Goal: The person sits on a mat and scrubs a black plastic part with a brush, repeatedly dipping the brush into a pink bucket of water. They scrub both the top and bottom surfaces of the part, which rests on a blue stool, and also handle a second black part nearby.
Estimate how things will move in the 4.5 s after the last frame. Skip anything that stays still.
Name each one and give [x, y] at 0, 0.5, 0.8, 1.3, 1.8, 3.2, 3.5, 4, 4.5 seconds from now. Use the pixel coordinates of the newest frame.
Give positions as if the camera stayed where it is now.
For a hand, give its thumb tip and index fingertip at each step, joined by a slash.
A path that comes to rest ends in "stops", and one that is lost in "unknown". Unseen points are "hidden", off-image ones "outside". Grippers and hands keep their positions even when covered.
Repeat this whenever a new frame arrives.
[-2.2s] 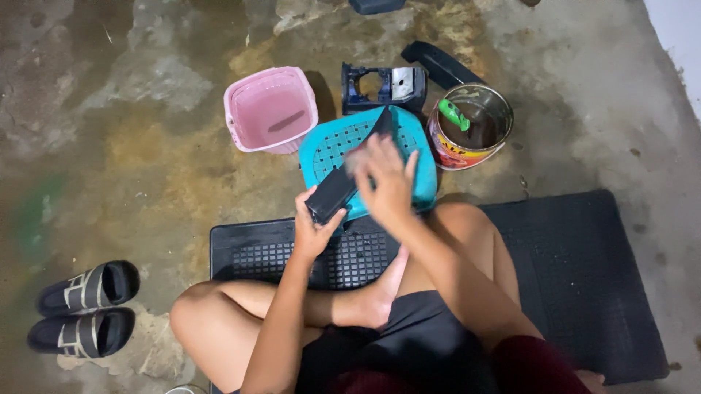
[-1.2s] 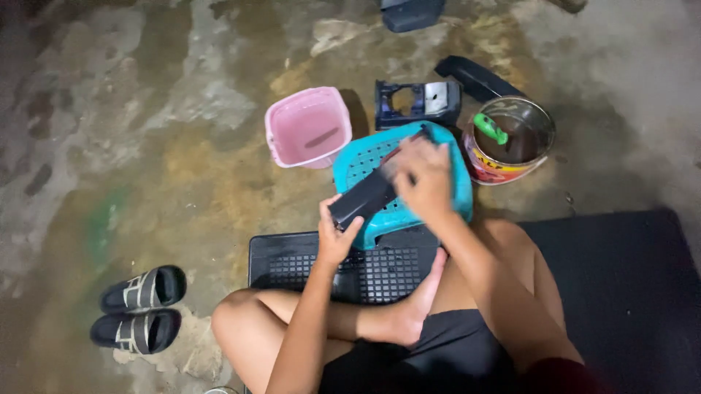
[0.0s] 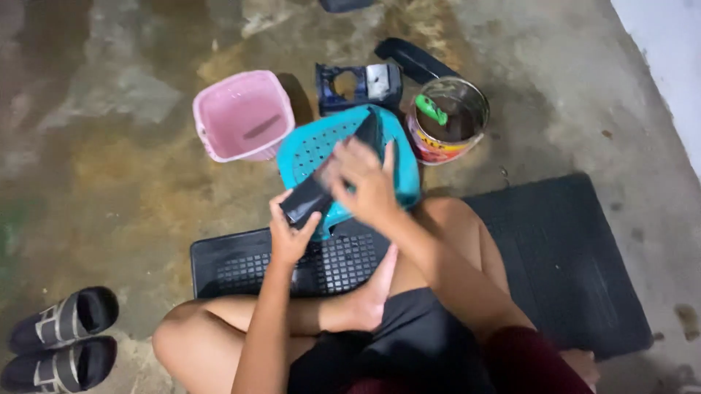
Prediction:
long curved black plastic part: [335, 175] [337, 176] [339, 176] [333, 174] [333, 174] [327, 162] stops
folded reddish-brown sandpaper pad: [335, 164] [358, 136] [364, 127] [350, 149] [357, 139] [308, 184] [333, 151] [311, 185] [318, 168]
right hand: [332, 181]/[330, 171] [350, 147]/[350, 141] [354, 138]/[354, 134] [347, 162]/[347, 153] [343, 168]/[350, 144] [312, 199]/[301, 183] [330, 168]/[327, 157] [310, 205]/[303, 181] [314, 195]/[307, 177]

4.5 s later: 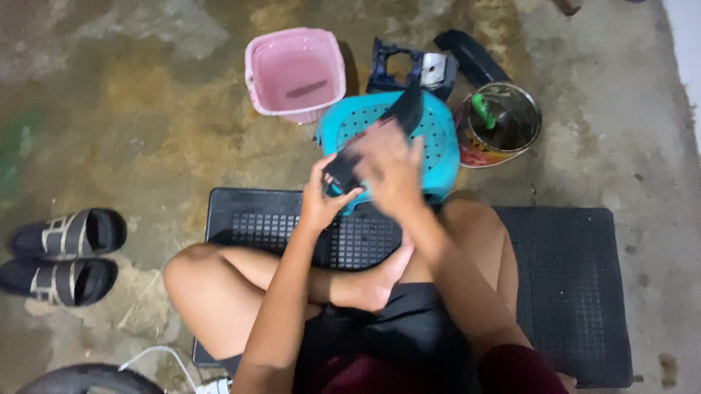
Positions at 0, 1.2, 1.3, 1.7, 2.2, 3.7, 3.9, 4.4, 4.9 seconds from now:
folded reddish-brown sandpaper pad: [367, 140] [377, 133] [349, 160] [456, 119] [451, 127] [396, 133] [339, 177] [366, 152] [388, 133]
left hand: [361, 189]/[334, 153] [350, 187]/[325, 154] [353, 184]/[324, 150] [352, 187]/[326, 151] [356, 195]/[331, 158] [364, 193]/[342, 163] stops
right hand: [356, 167]/[354, 147] [363, 159]/[367, 134] [348, 189]/[344, 164] [464, 124]/[454, 118] [452, 121]/[462, 111] [384, 142]/[389, 142] [331, 197]/[333, 192] [358, 162]/[357, 161] [384, 142]/[381, 138]

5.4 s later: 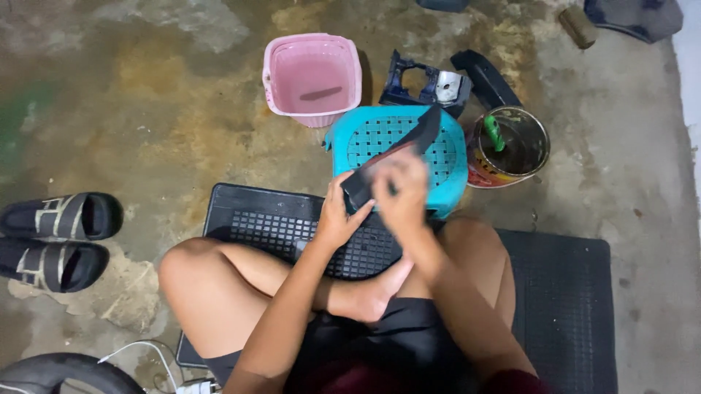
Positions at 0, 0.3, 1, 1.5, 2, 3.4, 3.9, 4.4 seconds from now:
folded reddish-brown sandpaper pad: [389, 160] [410, 143] [380, 165] [414, 141] [369, 162] [354, 171] [371, 159] [332, 196]
right hand: [382, 174]/[382, 174] [404, 151]/[404, 149] [369, 176]/[370, 172] [406, 147]/[406, 145] [363, 173]/[362, 176] [341, 192]/[345, 183] [353, 178]/[357, 171] [322, 212]/[332, 202]

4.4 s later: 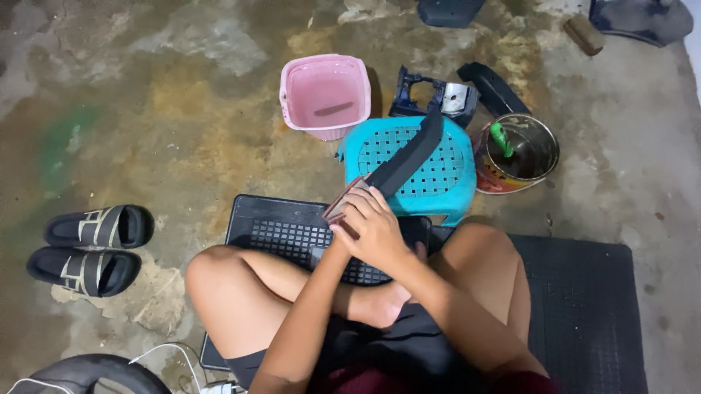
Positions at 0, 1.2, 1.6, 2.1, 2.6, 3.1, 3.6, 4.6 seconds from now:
folded reddish-brown sandpaper pad: [344, 200] [376, 167] [392, 155] [380, 184] [380, 176] [380, 171] [356, 197] [385, 161]
left hand: [384, 211]/[374, 184] [383, 207]/[376, 191] [384, 207]/[371, 184] [384, 208]/[373, 184] [382, 215]/[374, 205] [384, 206]/[374, 180] [380, 211]/[373, 189] [381, 209]/[375, 187]
right hand: [334, 216]/[343, 206] [359, 187]/[368, 182] [371, 177]/[381, 173] [370, 192]/[375, 187] [366, 194]/[373, 190] [365, 190]/[373, 184] [349, 212]/[354, 205] [376, 168]/[383, 166]

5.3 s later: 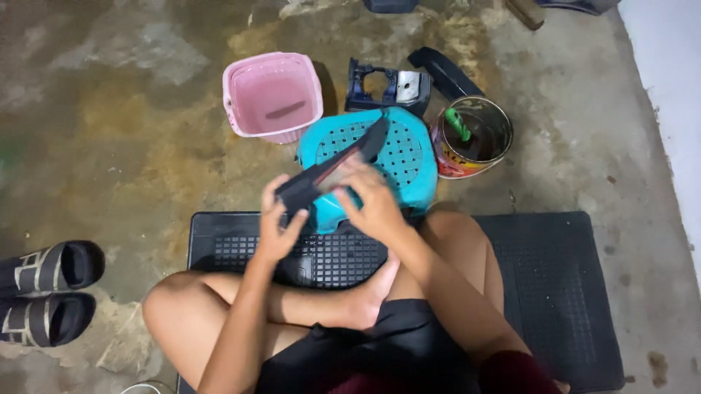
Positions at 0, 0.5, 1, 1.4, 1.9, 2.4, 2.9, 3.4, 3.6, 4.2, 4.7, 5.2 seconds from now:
long curved black plastic part: [336, 170] [340, 159] [341, 159] [342, 161] [341, 161] [335, 160] [294, 123] [238, 115] [223, 158] [159, 93] [342, 119] [340, 142]
folded reddish-brown sandpaper pad: [338, 172] [407, 137] [383, 144] [345, 170] [389, 135] [390, 130] [294, 125] [213, 131] [261, 49] outside [365, 110] [364, 130]
left hand: [306, 209]/[304, 192] [308, 205]/[284, 191] [314, 200]/[292, 167] [318, 200]/[294, 171] [316, 201]/[292, 173] [309, 196]/[280, 169] [284, 190]/[236, 179] [228, 214]/[156, 209] [212, 264]/[123, 261] [151, 254]/outside [325, 151]/[280, 122] [324, 173]/[291, 152]
right hand: [338, 181]/[342, 180] [411, 151]/[407, 156] [381, 150]/[381, 132] [351, 179]/[349, 169] [380, 155]/[378, 145] [384, 150]/[384, 128] [311, 143]/[294, 111] [251, 151]/[218, 104] [290, 136]/[235, 68] [320, 43]/outside [368, 128]/[367, 102] [363, 146]/[359, 128]

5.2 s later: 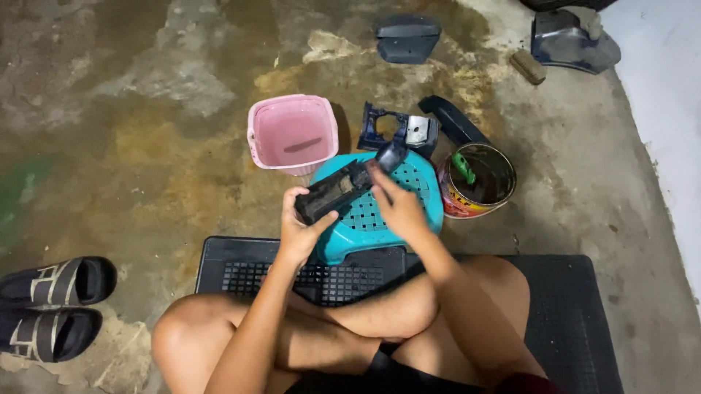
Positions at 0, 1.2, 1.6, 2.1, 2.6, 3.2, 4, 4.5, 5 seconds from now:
folded reddish-brown sandpaper pad: [375, 173] [414, 161] [400, 165] [380, 184] [376, 182] [358, 188] [397, 177] [360, 204] [362, 206]
left hand: [335, 210]/[305, 189] [332, 225]/[311, 192] [332, 225]/[312, 189] [331, 217]/[300, 187] [334, 212]/[306, 190] [338, 213]/[309, 189] [326, 199]/[300, 186] [338, 209]/[306, 184] [341, 221]/[313, 193]
right hand: [373, 187]/[370, 170] [416, 172]/[413, 157] [398, 182]/[398, 159] [381, 206]/[380, 182] [373, 199]/[373, 178] [356, 214]/[357, 189] [380, 194]/[394, 161] [347, 236]/[362, 188] [343, 236]/[367, 187]

